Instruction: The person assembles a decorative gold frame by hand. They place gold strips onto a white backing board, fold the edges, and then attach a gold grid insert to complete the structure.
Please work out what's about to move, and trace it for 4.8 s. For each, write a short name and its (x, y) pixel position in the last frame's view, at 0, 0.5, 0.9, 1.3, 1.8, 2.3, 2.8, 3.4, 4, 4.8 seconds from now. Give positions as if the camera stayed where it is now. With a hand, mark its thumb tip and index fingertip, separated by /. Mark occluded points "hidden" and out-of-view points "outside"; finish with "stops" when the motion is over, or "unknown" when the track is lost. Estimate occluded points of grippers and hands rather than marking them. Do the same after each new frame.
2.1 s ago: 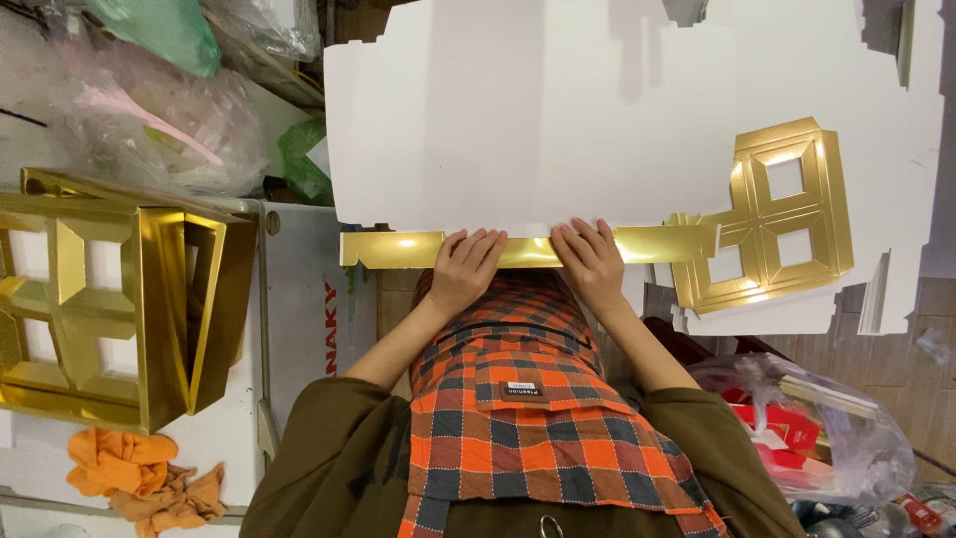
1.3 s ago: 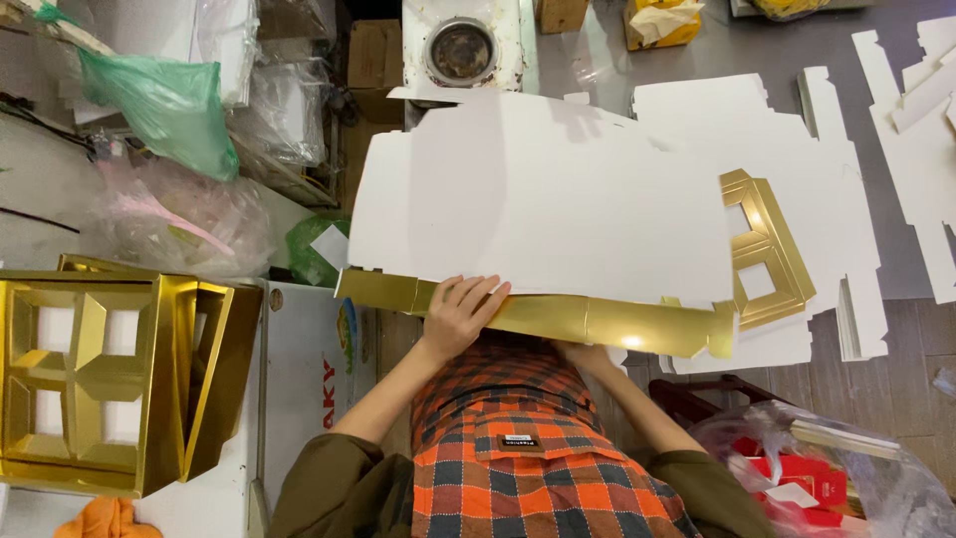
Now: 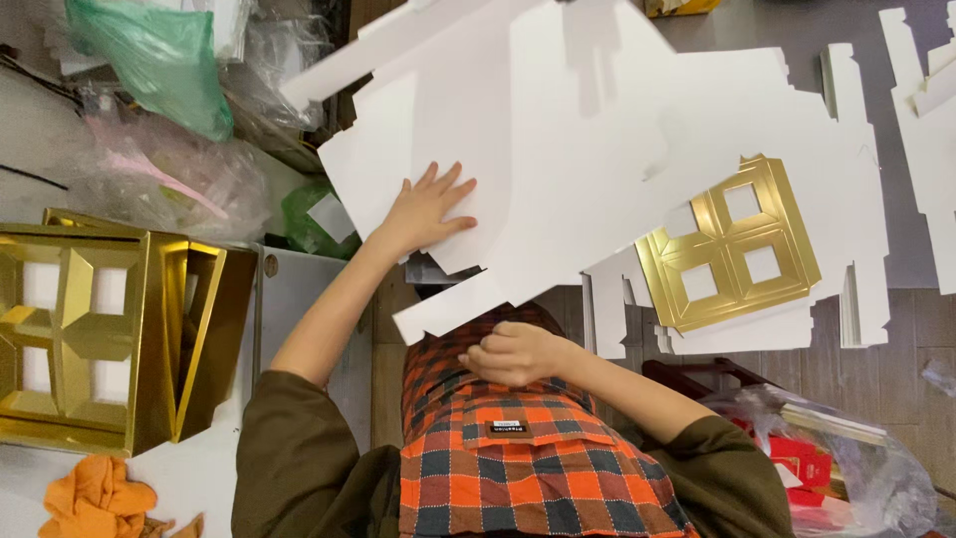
white and gold cardboard box blank: (515, 138) (520, 142) (513, 141) (505, 123) (507, 137) stops
left hand: (471, 230)/(475, 189) (449, 230)/(467, 183) (482, 296)/(492, 234) (459, 206)/(455, 199) (477, 240)/(484, 200) (493, 254)/(495, 221) (488, 244)/(485, 227) (485, 268)/(489, 216) (481, 235)/(483, 224) (477, 232)/(478, 221)
right hand: (485, 360)/(474, 355) (584, 262)/(563, 209) (572, 267)/(552, 232) (548, 187)/(555, 187) (541, 231)/(546, 203) (539, 242)/(532, 220) (532, 249)/(536, 224) (541, 263)/(530, 206) (538, 252)/(536, 225) (539, 258)/(533, 205)

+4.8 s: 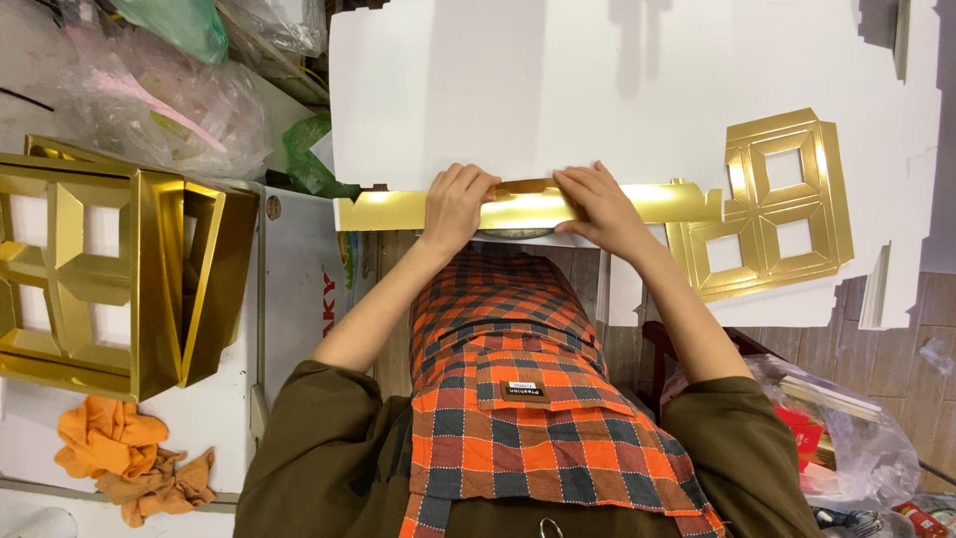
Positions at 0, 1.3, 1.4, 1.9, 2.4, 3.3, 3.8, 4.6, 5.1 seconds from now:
white and gold cardboard box blank: (530, 93) (531, 102) (538, 105) (537, 123) (532, 115) (527, 116) (527, 120) (524, 114) (522, 112)
left hand: (493, 193)/(494, 181) (502, 244)/(500, 210) (498, 247)/(500, 204) (493, 255)/(500, 214) (503, 206)/(505, 203) (496, 233)/(502, 172) (496, 206)/(512, 135) (522, 220)/(519, 167) (484, 237)/(487, 193)
right hand: (557, 227)/(557, 169) (546, 246)/(559, 217) (543, 251)/(556, 209) (570, 255)/(550, 207) (572, 214)/(554, 202) (573, 240)/(557, 187) (564, 208)/(555, 136) (522, 232)/(532, 162) (550, 237)/(542, 188)

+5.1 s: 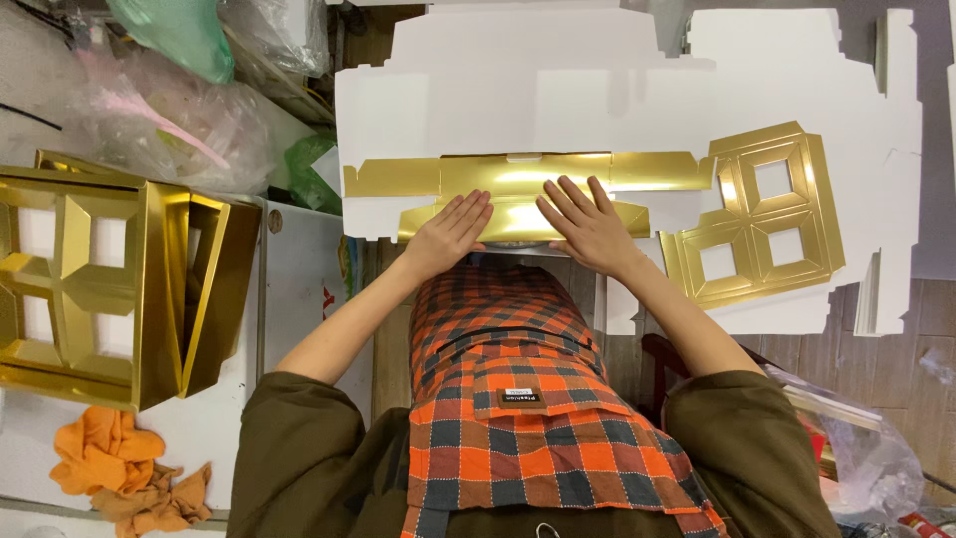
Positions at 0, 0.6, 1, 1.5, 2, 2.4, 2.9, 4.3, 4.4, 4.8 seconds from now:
white and gold cardboard box blank: (520, 126) (527, 122) (516, 120) (526, 112) (525, 131) (554, 130) (559, 119) (521, 57) (521, 63) (526, 63)
left hand: (485, 247)/(487, 204) (487, 244)/(491, 202) (481, 243)/(491, 204) (507, 230)/(484, 204) (479, 282)/(497, 224) (463, 213)/(501, 197) (451, 240)/(494, 192) (526, 198)/(508, 108) (523, 198)/(508, 110) (522, 199)/(509, 126)
right hand: (549, 245)/(540, 198) outside/(839, 23) (636, 145)/(638, 117) (595, 267)/(600, 251) (615, 246)/(624, 228) (684, 217)/(756, 196) (616, 241)/(584, 211) (556, 185)/(565, 112) (555, 193)/(558, 110) (543, 194)/(541, 134)

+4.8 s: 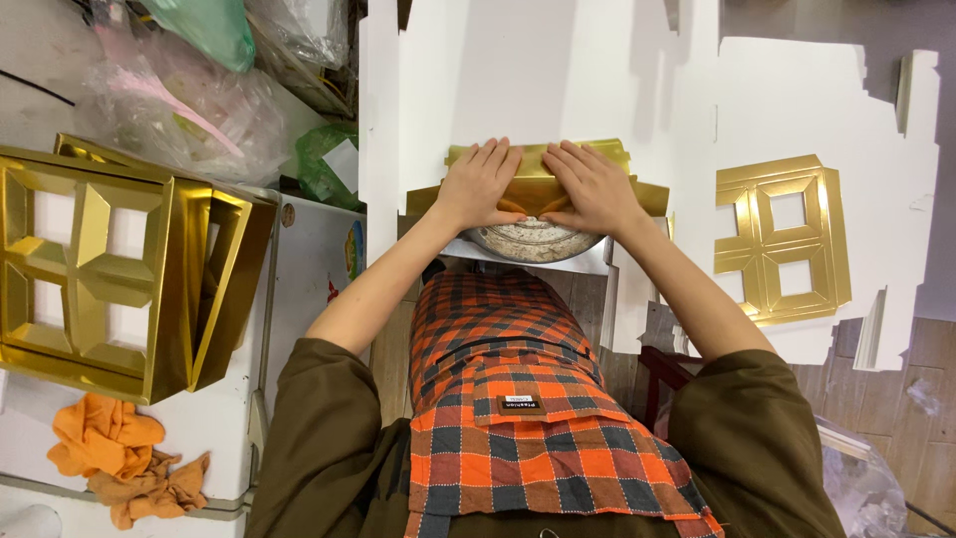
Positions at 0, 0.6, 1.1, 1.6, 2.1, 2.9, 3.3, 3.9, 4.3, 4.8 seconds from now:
white and gold cardboard box blank: (538, 82) (541, 88) (539, 101) (541, 99) (538, 105) (539, 120) (540, 121) (683, 126) outside (635, 90)
left hand: (523, 218)/(515, 144) (510, 216)/(500, 184) (501, 220)/(506, 196) (508, 216)/(516, 207) (529, 243)/(512, 215) (499, 267)/(511, 243) (511, 269)/(517, 232) (544, 199)/(558, 186) outside (525, 225)/(531, 200)
right hand: (545, 216)/(548, 155) (536, 220)/(539, 192) (545, 250)/(554, 198) (564, 221)/(569, 214) (542, 241)/(564, 216) (552, 263)/(566, 236) (547, 267)/(560, 234) (682, 217)/(692, 191) outside (736, 244)/(725, 212)

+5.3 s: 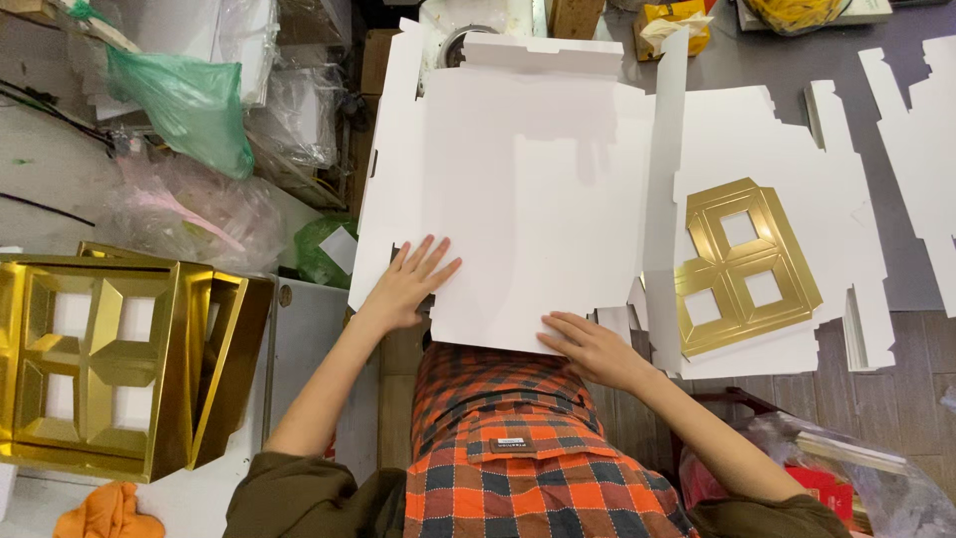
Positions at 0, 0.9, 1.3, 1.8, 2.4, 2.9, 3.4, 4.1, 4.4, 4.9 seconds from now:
white and gold cardboard box blank: (526, 187) (493, 172) (485, 163) (497, 164) (497, 170) (495, 173) (488, 181) (486, 187) (489, 187) (495, 172)
left hand: (417, 315)/(461, 258) (448, 249)/(424, 219) (473, 255)/(469, 196) (478, 264)/(478, 206) (488, 277)/(476, 236) (491, 275)/(477, 260) (481, 287)/(478, 252) (487, 293)/(484, 274) (492, 310)/(486, 278) (479, 270)/(465, 265)
right hand: (572, 365)/(538, 333) (567, 239)/(582, 216) (524, 259)/(523, 184) (519, 264)/(525, 205) (519, 273)/(523, 234) (517, 267)/(528, 254) (524, 295)/(526, 256) (529, 279)/(527, 266) (522, 305)/(530, 273) (533, 269)/(538, 260)

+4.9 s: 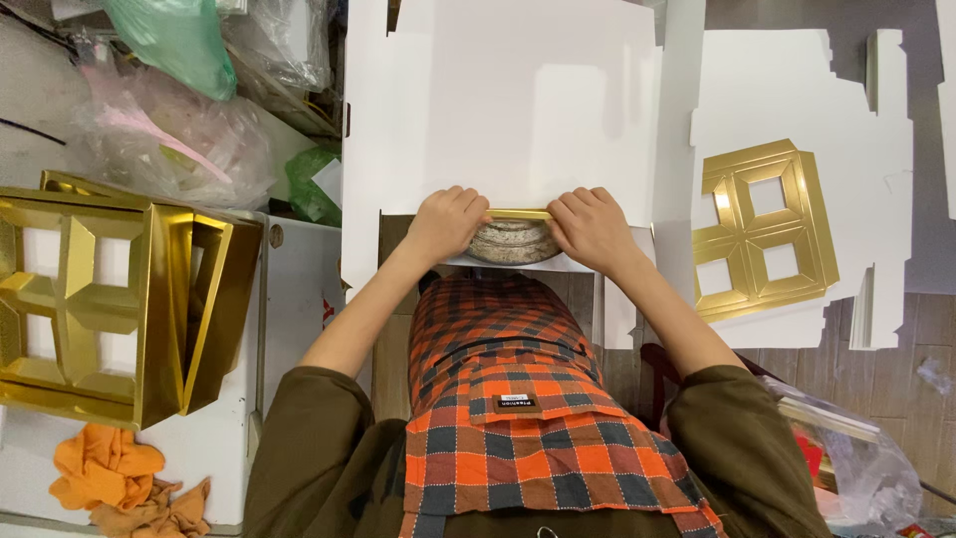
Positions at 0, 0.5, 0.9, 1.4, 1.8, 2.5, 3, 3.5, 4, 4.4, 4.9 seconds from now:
white and gold cardboard box blank: (520, 108) (522, 111) (534, 105) (533, 105) (524, 96) (507, 133) (519, 140) (516, 135) (507, 134) (509, 139) (518, 135)
left hand: (491, 219)/(477, 212) (501, 220)/(498, 163) (487, 164)/(481, 114) (519, 202)/(511, 158) (502, 254)/(497, 216) (509, 255)/(500, 220) (497, 257)/(496, 226) (505, 265)/(501, 232) (522, 267)/(500, 233) (505, 298)/(497, 284) (370, 175)/(335, 161)
right hand: (550, 222)/(557, 213) (537, 228)/(547, 185) (521, 198)/(538, 147) (574, 77)/(576, 63) outside (508, 61)/(523, 27) (539, 36)/(557, 27) (536, 36)/(546, 25) (521, 61)/(520, 25) (502, 52)/outside (484, 109)/(469, 83)

